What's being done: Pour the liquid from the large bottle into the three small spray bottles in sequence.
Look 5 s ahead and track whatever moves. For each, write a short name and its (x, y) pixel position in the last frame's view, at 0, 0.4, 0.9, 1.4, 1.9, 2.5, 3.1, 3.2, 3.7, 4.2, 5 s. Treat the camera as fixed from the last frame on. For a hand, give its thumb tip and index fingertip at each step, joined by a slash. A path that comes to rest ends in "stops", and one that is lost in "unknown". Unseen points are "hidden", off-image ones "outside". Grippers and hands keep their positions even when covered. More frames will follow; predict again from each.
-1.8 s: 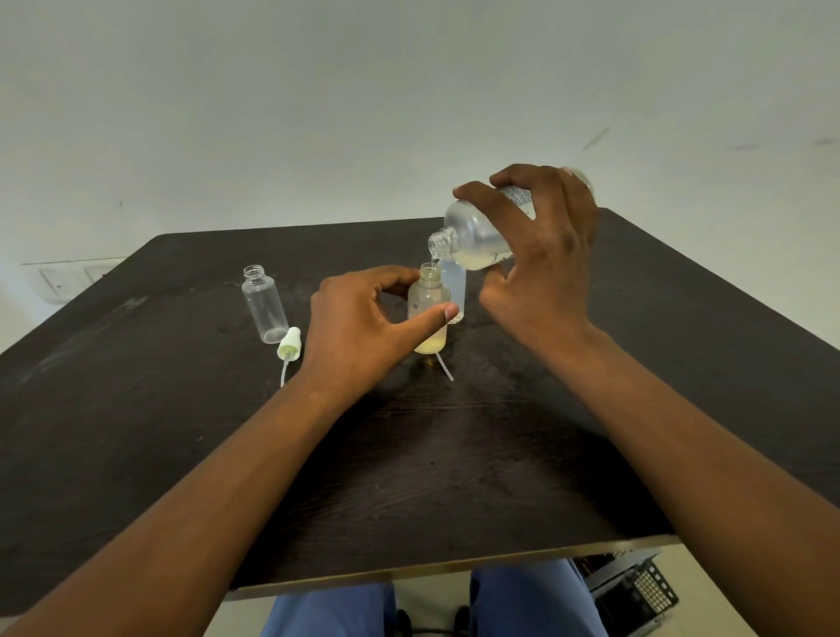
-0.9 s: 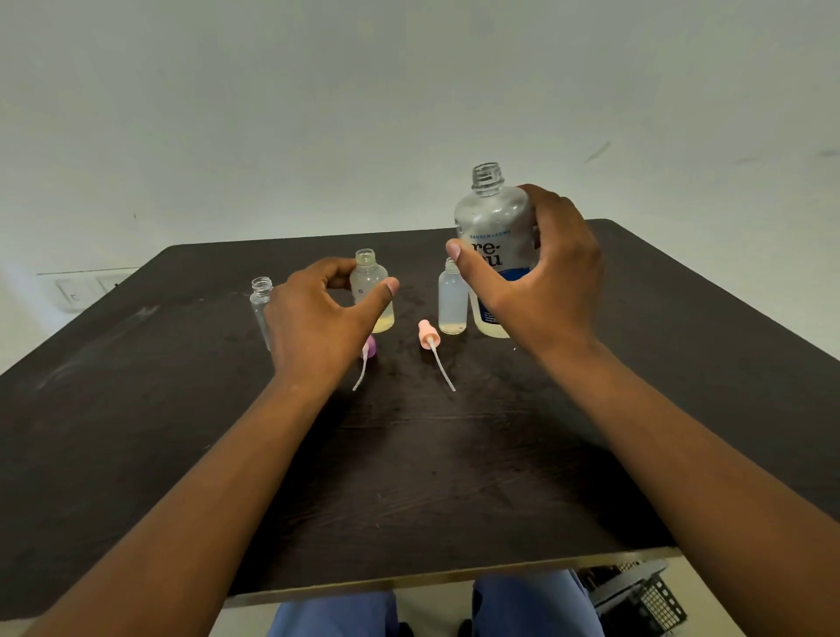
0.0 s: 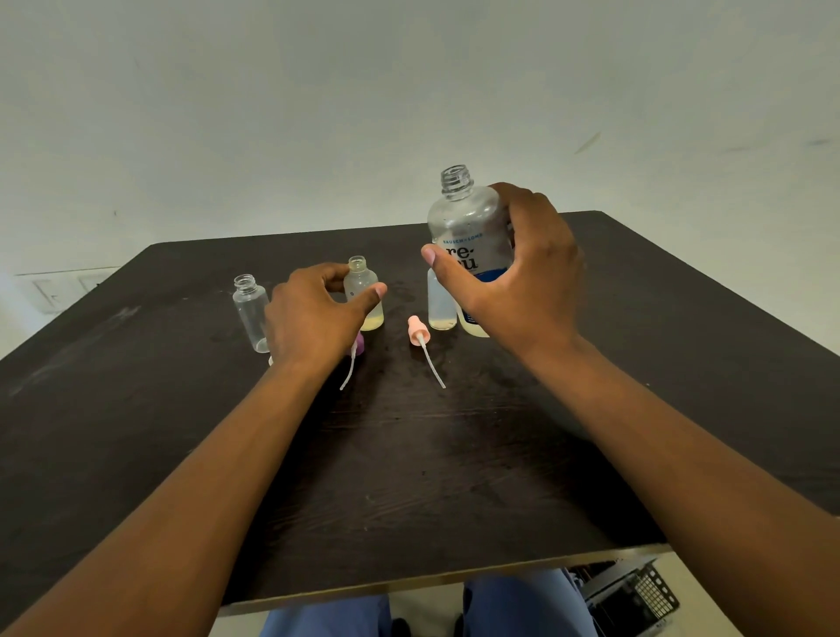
large clear renu bottle: (471, 255) (472, 255) (469, 255) (456, 269) (448, 276) (471, 239) (479, 240) (481, 239) (482, 237) stops
small spray bottle with purple marks: (364, 294) (355, 273) stops
small clear spray bottle: (251, 314) (251, 314) (251, 314) (233, 291) (227, 281) (344, 293) (378, 314) (382, 315) (394, 324) stops
left hand: (377, 273)/(355, 266) (382, 270)/(337, 246) (270, 268)/(215, 249) (269, 298)/(257, 303) (279, 254)/(245, 251) (398, 269)/(372, 243) (423, 296)/(404, 273) (426, 296)/(409, 276) (433, 303)/(418, 284) stops
right hand: (431, 239)/(484, 205) (430, 240)/(485, 206) (428, 240)/(479, 207) (413, 252)/(462, 220) (407, 260)/(454, 226) (429, 245)/(482, 198) (447, 270)/(469, 191) (455, 270)/(467, 192) (483, 270)/(463, 198) (485, 268)/(460, 198) (496, 267)/(455, 201)

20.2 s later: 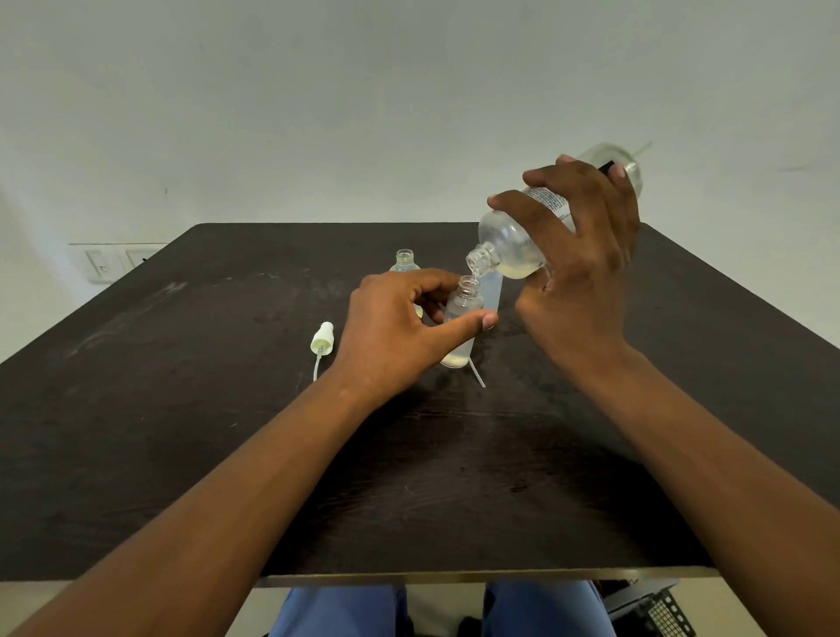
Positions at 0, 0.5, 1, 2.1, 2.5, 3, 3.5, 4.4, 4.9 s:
large clear renu bottle: (551, 213) (553, 211) (552, 212) (549, 211) (548, 211) (551, 209) (553, 207) (533, 239) (551, 240)
small clear spray bottle: (462, 323) (462, 322) (462, 323) (461, 324) (462, 323) (462, 324) (462, 324) (434, 295) (345, 261)
left hand: (491, 312)/(473, 288) (491, 309)/(472, 285) (493, 311)/(473, 286) (491, 312)/(473, 289) (493, 312)/(473, 291) (493, 313)/(473, 290) (493, 310)/(474, 289) (456, 268)/(437, 248) (358, 221)/(342, 221)
right hand: (551, 253)/(511, 195) (550, 251)/(511, 196) (549, 252)/(509, 197) (547, 246)/(506, 199) (541, 243)/(505, 200) (544, 245)/(506, 200) (542, 241)/(506, 198) (500, 255)/(534, 179) (508, 221)/(575, 188)

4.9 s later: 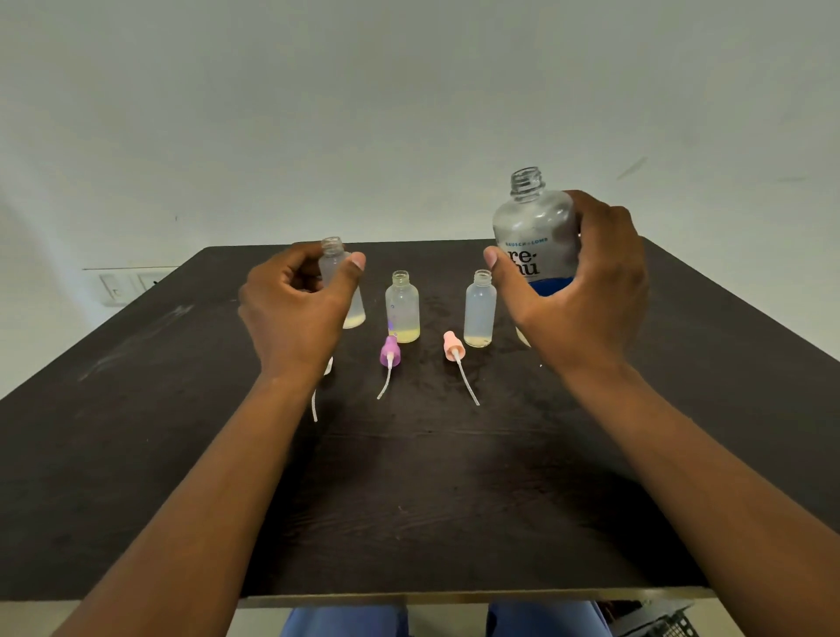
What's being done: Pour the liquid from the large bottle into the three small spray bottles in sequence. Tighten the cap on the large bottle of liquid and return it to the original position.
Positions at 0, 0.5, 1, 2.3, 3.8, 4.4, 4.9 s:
large clear renu bottle: (538, 260) (534, 262) (531, 268) (497, 284) (478, 305) (488, 312) (488, 308)
small clear spray bottle: (341, 284) (338, 306) (341, 311) stops
blue bottle cap: hidden hidden hidden (608, 338) (597, 340) (541, 219) (503, 214)
left hand: (352, 246)/(338, 246) (354, 275)/(335, 268) (360, 281)/(337, 281) (472, 314)/(438, 236) (503, 342)/(466, 273) (508, 350)/(470, 276) (508, 345)/(474, 279)
right hand: (495, 244)/(560, 210) (492, 246)/(553, 211) (501, 238)/(542, 215) (473, 266)/(505, 232) (615, 358)/(596, 336) (542, 219)/(538, 198) (513, 226)/(497, 196)

